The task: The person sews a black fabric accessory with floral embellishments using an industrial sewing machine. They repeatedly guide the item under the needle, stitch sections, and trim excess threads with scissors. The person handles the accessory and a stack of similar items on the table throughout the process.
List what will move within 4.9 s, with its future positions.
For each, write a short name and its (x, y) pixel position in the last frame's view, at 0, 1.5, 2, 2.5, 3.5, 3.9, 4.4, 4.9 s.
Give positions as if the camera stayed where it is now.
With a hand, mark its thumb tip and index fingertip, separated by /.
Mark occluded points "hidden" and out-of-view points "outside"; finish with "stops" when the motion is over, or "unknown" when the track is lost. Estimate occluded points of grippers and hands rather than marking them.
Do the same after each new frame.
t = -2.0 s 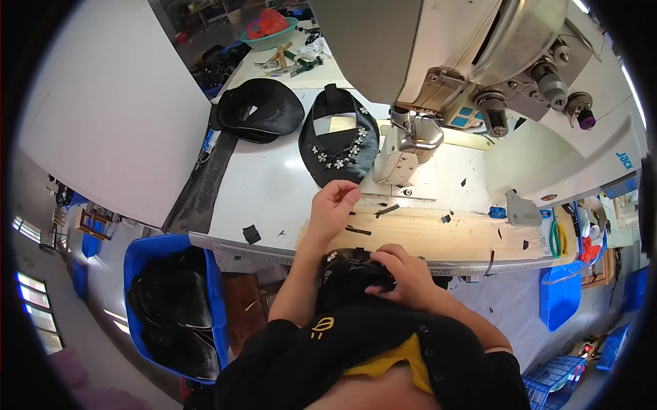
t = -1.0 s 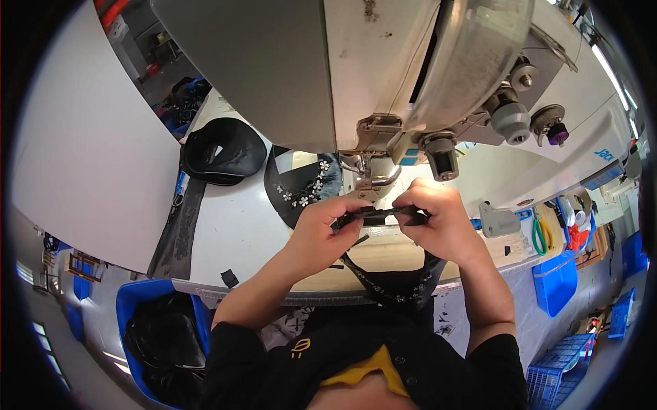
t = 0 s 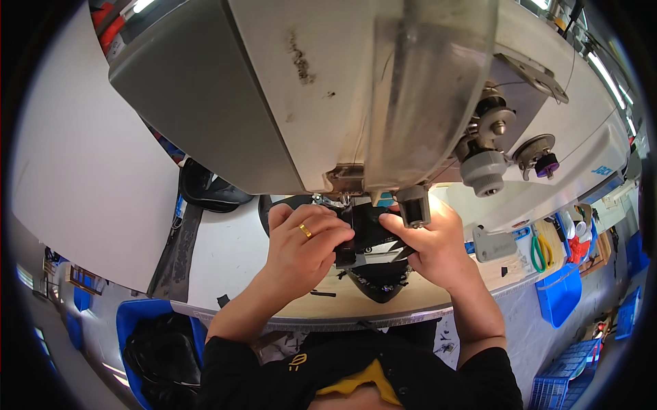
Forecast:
black shoe upper with flower embellishments: (376, 251) (377, 253) (376, 258) (374, 255) (374, 255) (344, 241) (339, 236) (333, 230)
black thread snips: (400, 250) (398, 242) (398, 230) (395, 216) (390, 228) (388, 232) (379, 234) (377, 231)
left hand: (329, 244)/(348, 235) (333, 234)/(344, 230) (331, 237)/(345, 230) (337, 228)/(342, 216) (316, 180)/(319, 174) (320, 200)/(318, 188) (316, 199)/(310, 184) (301, 195)/(301, 175)
right hand: (406, 243)/(388, 222) (404, 231)/(385, 208) (405, 223)/(389, 202) (403, 211)/(394, 199) (397, 202)/(390, 194) (384, 228)/(386, 218) (378, 231)/(367, 211) (371, 227)/(366, 208)

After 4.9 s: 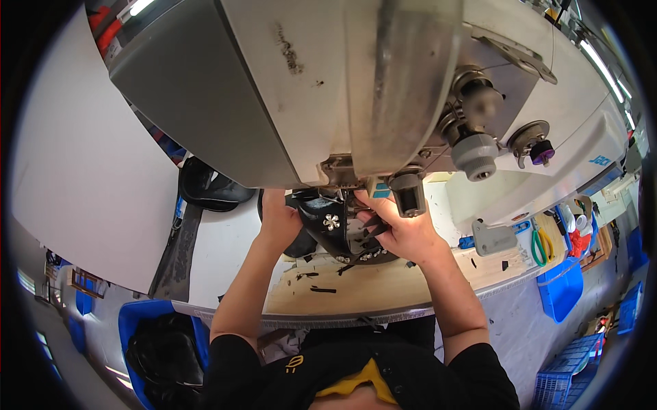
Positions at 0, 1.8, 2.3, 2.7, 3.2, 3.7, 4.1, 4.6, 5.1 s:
black shoe upper with flower embellishments: (332, 225) (362, 215) (362, 218) (361, 209) (364, 208) (361, 200) (356, 194) (302, 175) (223, 176)
black thread snips: (376, 225) hidden (388, 240) (397, 233) (399, 231) (398, 226) (397, 215) (423, 209) (429, 235)
left hand: (299, 192)/(298, 171) (338, 237)/(349, 227) (339, 236)/(347, 224) (331, 226)/(345, 215) (329, 222)/(344, 211) (329, 217)/(340, 209) (327, 204)/(332, 203) (280, 145)/(277, 134) (187, 180)/(173, 179)

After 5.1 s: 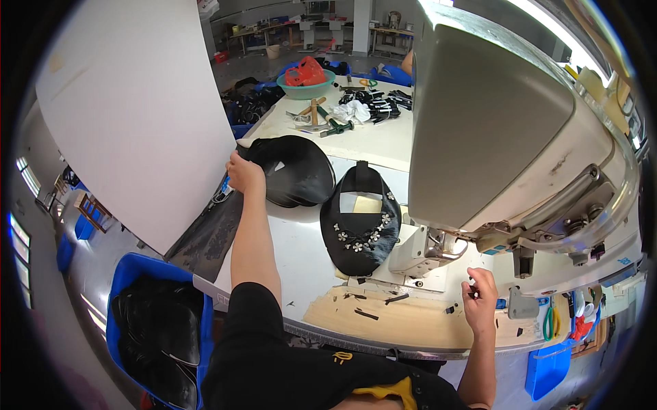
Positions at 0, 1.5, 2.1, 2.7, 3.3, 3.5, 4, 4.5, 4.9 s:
black shoe upper with flower embellishments: (291, 169) (332, 189) stops
black shoe upper with flower embellishments: (360, 223) (452, 283) (455, 284) (457, 284) (451, 287) (450, 286) (450, 286) (437, 284) (426, 268)
left hand: (251, 159)/(236, 152) (404, 264)/(430, 264) (404, 271)/(432, 266) (406, 264)/(431, 259) (413, 258)/(428, 251) (417, 257)/(428, 250) (417, 253)/(426, 246) (400, 181)/(407, 175) (408, 224)/(408, 215)
right hand: (465, 285)/(470, 270) (462, 288)/(464, 256) (465, 285)/(467, 255) (466, 276)/(466, 247) (466, 264)/(468, 247) (468, 255)/(467, 241) (467, 251)/(467, 237) (466, 246)/(467, 237) (455, 258)/(457, 243)

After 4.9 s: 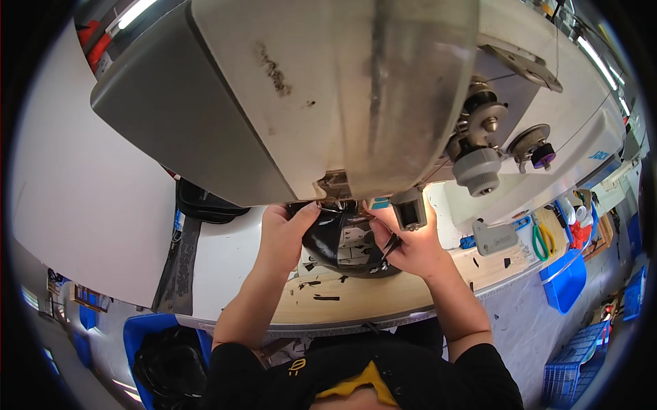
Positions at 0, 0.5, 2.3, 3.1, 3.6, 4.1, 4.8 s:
black shoe upper with flower embellishments: (341, 242) (331, 235) (364, 226) (356, 222) (352, 212) (330, 204) (222, 182)
black thread snips: hidden hidden (628, 176) (384, 250) (386, 237) (393, 223) (406, 258)
left hand: (316, 202)/(315, 192) (304, 197)/(305, 188) (341, 244)/(349, 238) (336, 238)/(343, 228) (332, 230)/(338, 221) (319, 207)/(321, 207) (186, 179)/(181, 179)
right hand: (380, 218)/(369, 203) (368, 232)/(360, 221) (625, 184)/(620, 173) (389, 241)/(371, 216) (395, 230)/(373, 205) (392, 211)/(383, 200) (404, 256)/(398, 247)

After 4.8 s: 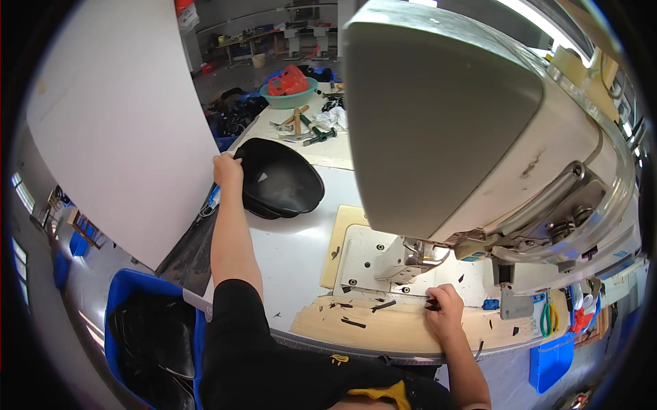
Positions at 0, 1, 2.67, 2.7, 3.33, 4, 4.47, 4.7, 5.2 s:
black shoe upper with flower embellishments: (279, 176) (279, 193) stops
black thread snips: (432, 304) (410, 297) (440, 321) (442, 319) (441, 305) (442, 297) (443, 292) (444, 283) (443, 272)
left hand: (240, 159)/(234, 158) (324, 221)/(323, 212) (382, 291)/(402, 291) (383, 288)/(404, 287) (389, 273)/(406, 270) (386, 273)/(406, 266) (388, 278)/(406, 275) (389, 268)/(405, 267) (395, 264)/(404, 260)
right hand: (430, 302)/(429, 293) (412, 304)/(417, 292) (440, 312)/(438, 287) (442, 308)/(441, 283) (444, 291)/(439, 271) (445, 284)/(440, 262) (448, 283)/(440, 256) (449, 277)/(444, 250) (447, 268)/(444, 245)

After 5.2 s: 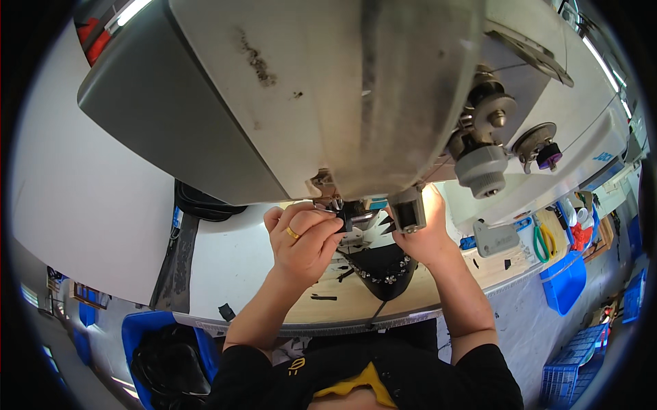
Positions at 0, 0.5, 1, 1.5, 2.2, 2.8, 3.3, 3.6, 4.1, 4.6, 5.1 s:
black shoe upper with flower embellishments: (381, 264) (380, 264) (379, 264) (378, 261) (331, 233) (333, 233) (335, 231) (335, 231) (350, 229) (358, 228) (358, 220)
black thread snips: (389, 224) (391, 219) (391, 215) (389, 211) (369, 246) (361, 251) (391, 259) (380, 276) (369, 258) (393, 261) (395, 247)
left hand: (334, 230)/(337, 224) (341, 224)/(336, 218) (339, 220)/(336, 215) (323, 182)/(322, 165) (310, 201)/(312, 200) (321, 208)/(324, 195) (321, 200)/(322, 191) (292, 198)/(292, 190) (330, 245)/(336, 241) (334, 254)/(344, 248) (333, 239)/(342, 229)
right hand: (396, 219)/(378, 196) (398, 215)/(382, 195) (396, 210)/(385, 198) (393, 208)/(386, 199) (373, 237)/(355, 208) (355, 228)/(351, 208) (378, 234)/(378, 224) (365, 252)/(364, 241) (376, 245)/(358, 219) (391, 235)/(373, 218) (397, 230)/(378, 205)

